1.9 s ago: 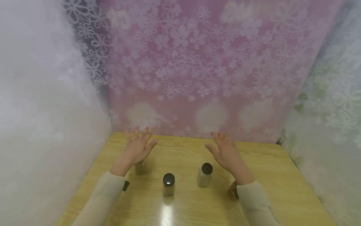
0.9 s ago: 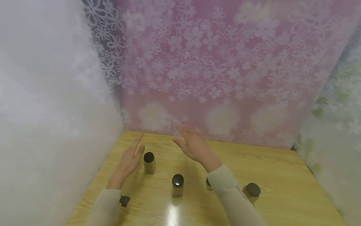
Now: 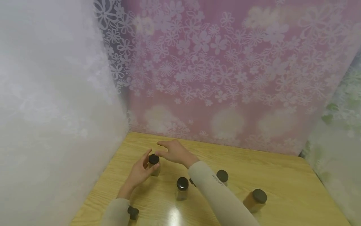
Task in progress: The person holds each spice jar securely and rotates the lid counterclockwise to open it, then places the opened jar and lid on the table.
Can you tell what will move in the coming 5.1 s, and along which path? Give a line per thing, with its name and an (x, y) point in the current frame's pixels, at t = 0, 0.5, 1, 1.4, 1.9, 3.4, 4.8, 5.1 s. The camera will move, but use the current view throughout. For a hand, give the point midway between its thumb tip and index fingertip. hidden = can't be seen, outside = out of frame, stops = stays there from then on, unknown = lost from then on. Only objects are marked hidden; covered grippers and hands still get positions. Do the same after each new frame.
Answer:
right hand: (160, 148) (157, 154) (156, 159) (157, 160) (156, 161) (158, 163) (157, 159) (157, 158)

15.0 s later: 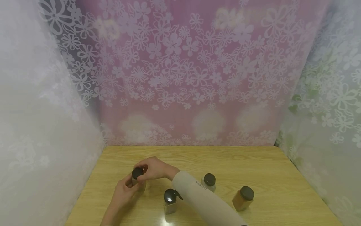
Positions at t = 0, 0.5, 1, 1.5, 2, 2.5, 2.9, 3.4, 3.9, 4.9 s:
black round jar lid: (138, 173) (140, 170) (137, 185) (134, 209) (133, 220) (133, 225) (134, 225) outside outside hidden
left hand: (145, 175) (146, 174) (141, 178) (144, 176) (144, 174) (144, 175) (144, 175) (133, 176) (136, 181) (168, 195)
right hand: (139, 174) (142, 171) (138, 189) (136, 210) (136, 223) (136, 225) (136, 225) (140, 216) (160, 196) (170, 191)

